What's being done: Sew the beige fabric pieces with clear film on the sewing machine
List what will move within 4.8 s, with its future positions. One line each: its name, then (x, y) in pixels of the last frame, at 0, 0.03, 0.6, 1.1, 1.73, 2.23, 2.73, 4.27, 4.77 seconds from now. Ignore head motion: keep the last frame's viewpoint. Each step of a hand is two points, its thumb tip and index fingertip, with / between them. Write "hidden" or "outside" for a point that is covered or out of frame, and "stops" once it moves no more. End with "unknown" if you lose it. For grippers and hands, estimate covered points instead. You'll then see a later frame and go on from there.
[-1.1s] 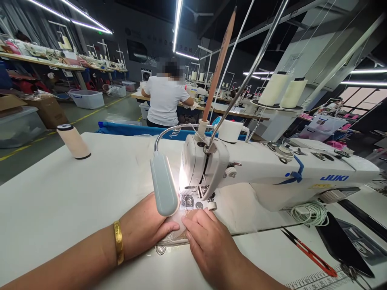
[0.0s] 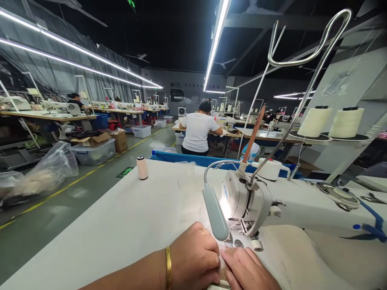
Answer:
sheer beige fabric piece: (222, 259) (222, 261) (223, 247) (224, 247) (223, 245) (224, 242) (222, 244) hidden hidden
left hand: (218, 274)/(209, 271) (219, 272)/(208, 272) (220, 250)/(218, 265) (220, 248)/(217, 269) (222, 244)/(227, 261) (221, 244)/(224, 264) (221, 247)/(222, 267) unknown

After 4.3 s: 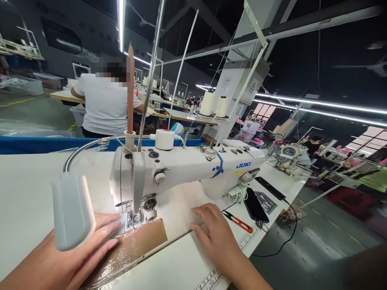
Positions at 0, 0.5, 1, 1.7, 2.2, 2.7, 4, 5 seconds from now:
sheer beige fabric piece: hidden (185, 210) (161, 265) outside outside (116, 288) outside outside
right hand: (196, 223)/(190, 214) (196, 219)/(192, 219) (167, 280)/(167, 288) (153, 282)/(152, 289) (152, 245)/(160, 259) (147, 246)/(149, 264) outside (111, 266)/(126, 281)

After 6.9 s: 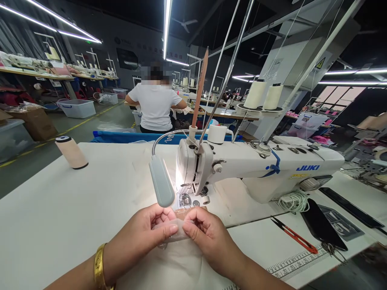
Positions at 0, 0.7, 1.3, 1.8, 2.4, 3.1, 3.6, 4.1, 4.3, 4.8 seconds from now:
sheer beige fabric piece: (177, 248) (178, 246) (174, 256) (170, 244) (171, 238) (176, 236) (176, 235) (178, 233) stops
left hand: (183, 224)/(172, 229) (180, 221)/(173, 232) (176, 233)/(164, 242) (182, 219)/(172, 215) (168, 198)/(168, 207) (171, 218)/(180, 215) (174, 222)/(181, 218) stops
right hand: (182, 223)/(188, 232) (185, 219)/(190, 230) (185, 229)/(189, 245) (187, 235)/(200, 243) (195, 231)/(182, 234) (196, 239)/(185, 245) (196, 240)/(188, 249) (199, 234)/(189, 240) (198, 236)/(182, 239) (199, 238)/(184, 244)

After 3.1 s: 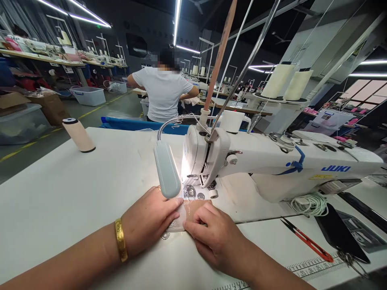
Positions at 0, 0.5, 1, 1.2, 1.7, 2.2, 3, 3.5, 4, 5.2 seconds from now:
sheer beige fabric piece: (178, 226) (178, 225) (181, 223) (181, 223) (182, 223) (182, 222) (182, 220) (180, 212) (180, 211) (182, 205)
left hand: (174, 208)/(183, 205) (176, 212)/(184, 208) (178, 213)/(184, 208) (178, 215)/(182, 211) (177, 212)/(182, 208) (178, 214)/(185, 213) (176, 215)/(183, 207) (177, 204)/(183, 195) (176, 204)/(181, 199) (176, 208)/(185, 216)
right hand: (199, 231)/(187, 235) (199, 232)/(190, 240) (203, 227)/(192, 232) (201, 229)/(185, 230) (202, 230)/(186, 235) (203, 230)/(189, 239) (201, 225)/(185, 226) (197, 218)/(183, 215) (197, 218)/(183, 216) (196, 215)/(182, 207)

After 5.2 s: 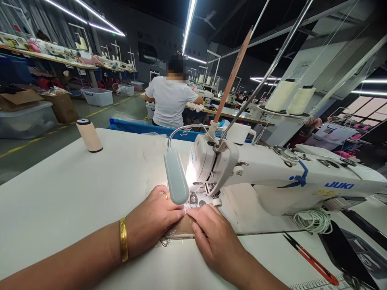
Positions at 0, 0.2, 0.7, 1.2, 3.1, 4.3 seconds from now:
sheer beige fabric piece: (185, 211) (185, 210) (185, 209) (186, 207) (185, 206) (187, 200)
left hand: (179, 214)/(187, 222) (177, 213)/(186, 225) (177, 214)/(186, 224) (180, 210)/(185, 219) (182, 209)/(187, 216) (179, 203)/(183, 208)
right hand: (198, 223)/(185, 213) (199, 225)/(188, 230) (199, 225)/(191, 234) (200, 218)/(187, 216) (201, 226)/(187, 220) (204, 215)/(193, 202)

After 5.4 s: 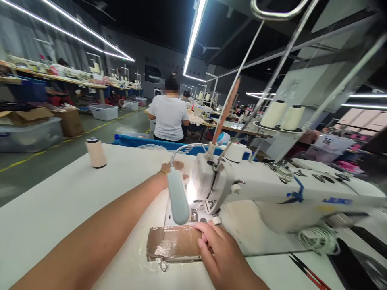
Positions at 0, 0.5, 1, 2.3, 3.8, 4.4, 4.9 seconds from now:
sheer beige fabric piece: hidden (237, 214) (228, 242) (177, 250) (192, 289) (178, 258) (178, 264)
right hand: (203, 240)/(191, 228) (246, 224)/(241, 221) (233, 239)/(225, 245) (197, 269)/(189, 250) outside/(181, 267) (181, 253)/(183, 244) (182, 248)/(187, 241)

